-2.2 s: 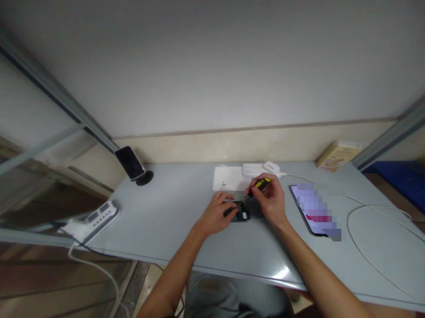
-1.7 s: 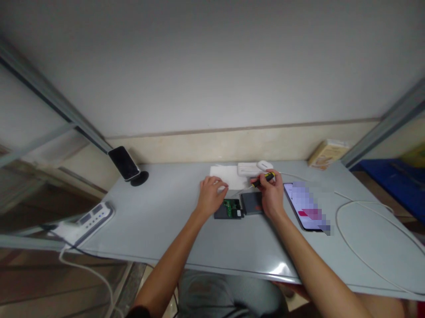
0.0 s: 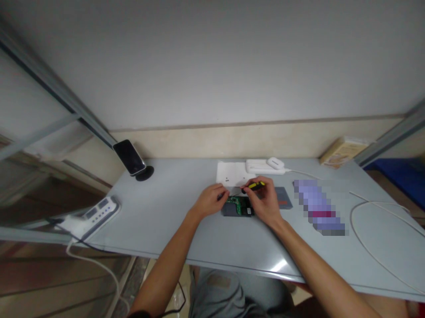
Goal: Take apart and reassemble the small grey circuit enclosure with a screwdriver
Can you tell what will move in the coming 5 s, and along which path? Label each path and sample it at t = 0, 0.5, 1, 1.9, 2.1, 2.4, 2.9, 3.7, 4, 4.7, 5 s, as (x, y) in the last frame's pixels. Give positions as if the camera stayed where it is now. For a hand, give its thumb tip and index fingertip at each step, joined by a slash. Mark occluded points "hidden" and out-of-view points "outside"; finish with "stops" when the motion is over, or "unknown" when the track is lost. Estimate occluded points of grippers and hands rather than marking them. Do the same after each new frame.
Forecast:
black and yellow screwdriver: (253, 186) (248, 183) (237, 179) (241, 180) (242, 180) (241, 180) (240, 181) (239, 181) (240, 180) (240, 184) (239, 179)
right hand: (245, 188)/(253, 181) (241, 185)/(245, 179) (232, 181)/(230, 172) (236, 182)/(235, 174) (236, 182)/(235, 174) (236, 182)/(235, 175) (235, 180)/(236, 177) (242, 176)/(235, 172) (240, 178)/(237, 172) (240, 177)/(238, 176) (244, 174)/(238, 170)

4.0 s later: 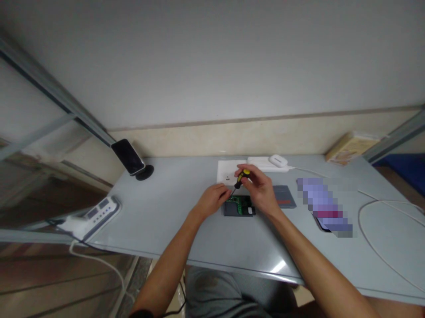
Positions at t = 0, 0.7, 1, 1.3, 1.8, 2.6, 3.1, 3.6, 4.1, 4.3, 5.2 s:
right hand: (240, 177)/(237, 171) (240, 177)/(238, 175) (245, 173)/(238, 169) (243, 175)/(238, 170) (242, 175)/(241, 171) (237, 177)/(242, 167) (237, 178)/(242, 167) (238, 177)/(243, 168) (237, 178)/(241, 169) (236, 178)/(241, 169) (240, 175)/(247, 165)

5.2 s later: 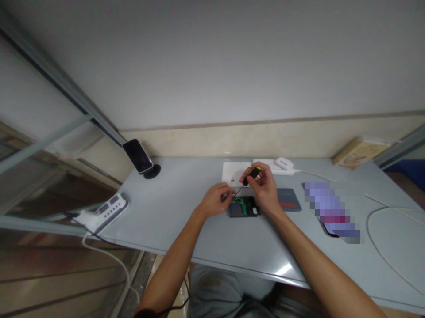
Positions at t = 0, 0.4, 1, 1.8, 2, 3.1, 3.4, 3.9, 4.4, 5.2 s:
black and yellow screwdriver: (250, 177) (248, 178) (250, 177) (305, 187) (298, 195) (284, 244) (285, 232) (283, 232) (286, 227) (287, 231)
green circuit board: (246, 206) (246, 206) (246, 206) (246, 206) (246, 206) (255, 231) stops
grey enclosure base: (242, 208) (242, 208) (243, 207) (242, 207) (242, 207) (240, 203) stops
grey enclosure lid with red label: (287, 200) (287, 200) (287, 200) (287, 200) (287, 200) (287, 200) (285, 207) (281, 209) stops
left hand: (230, 195)/(235, 196) (231, 194)/(236, 197) (230, 194)/(234, 195) (246, 176)/(246, 176) (248, 178)/(247, 177) (235, 212)/(237, 189) (234, 208)/(234, 188) (232, 207)/(230, 188) (231, 206)/(229, 188) (232, 208)/(233, 194)
right hand: (245, 176)/(252, 167) (243, 178)/(248, 169) (245, 177)/(251, 168) (305, 182)/(319, 176) (281, 195)/(282, 185) (272, 238)/(262, 219) (279, 226)/(271, 210) (280, 230)/(270, 212) (284, 227)/(276, 208) (285, 230)/(276, 211)

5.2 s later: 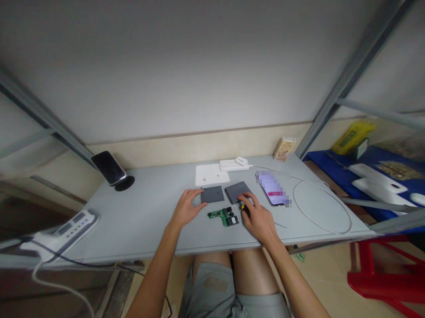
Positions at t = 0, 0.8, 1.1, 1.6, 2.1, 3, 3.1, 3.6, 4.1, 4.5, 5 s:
black and yellow screwdriver: (246, 210) (247, 211) (246, 210) (246, 211) (247, 210) (243, 222) (242, 223) (237, 212) (227, 205) stops
green circuit board: (226, 216) (226, 216) (226, 216) (226, 216) (226, 216) (224, 217) (224, 217) (222, 204) (215, 200) stops
left hand: (205, 202)/(205, 190) (205, 202)/(204, 189) (205, 202)/(204, 189) (205, 202)/(203, 188) (204, 203)/(203, 189) (197, 198)/(203, 189) (198, 197)/(202, 189) (201, 199)/(203, 196) stops
right hand: (245, 210)/(238, 197) (245, 210)/(237, 196) (245, 209)/(237, 196) (245, 209)/(237, 195) (245, 208)/(238, 194) (235, 218)/(229, 209) (232, 224)/(226, 211) (226, 212)/(225, 203) (216, 206)/(218, 198) stops

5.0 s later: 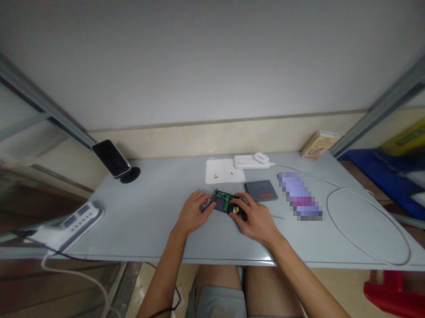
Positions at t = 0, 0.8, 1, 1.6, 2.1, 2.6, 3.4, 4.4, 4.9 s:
black and yellow screwdriver: (241, 213) (242, 211) (251, 208) (257, 164) (258, 168) (260, 169) (261, 167) (250, 179) (250, 178)
left hand: (214, 202)/(215, 199) (220, 212)/(219, 190) (220, 212)/(217, 189) (222, 211)/(218, 187) (232, 181)/(234, 173) (229, 181)/(230, 180) (230, 179)/(229, 180) (236, 211)/(238, 193) (236, 210)/(238, 190)
right hand: (233, 212)/(230, 202) (236, 210)/(232, 197) (242, 205)/(241, 197) (253, 167)/(264, 158) (252, 169)/(263, 161) (255, 169)/(269, 163) (257, 168)/(270, 161) (245, 180)/(251, 168) (244, 181)/(250, 168)

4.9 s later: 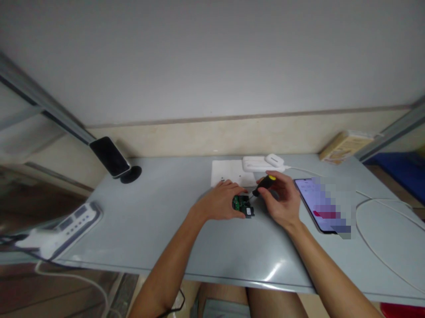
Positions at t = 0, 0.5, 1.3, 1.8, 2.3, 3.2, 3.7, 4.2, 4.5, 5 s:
black and yellow screwdriver: (264, 185) (264, 185) (256, 191) (256, 190) (263, 188) (273, 183) (272, 184) (275, 184) (271, 184) (264, 186)
left hand: (245, 219)/(248, 196) (246, 219)/(248, 199) (247, 221)/(248, 198) (246, 220)/(247, 198) (246, 219)/(246, 199) (244, 204)/(244, 201) (244, 203)/(243, 201) (244, 203)/(243, 201) (244, 203)/(244, 202) (240, 202)/(245, 198)
right hand: (257, 187)/(264, 173) (258, 187)/(265, 173) (254, 194)/(252, 182) (252, 193)/(253, 179) (258, 191)/(263, 176) (267, 185)/(280, 172) (267, 185)/(281, 172) (269, 185)/(282, 171) (266, 185)/(278, 171) (259, 187)/(265, 173)

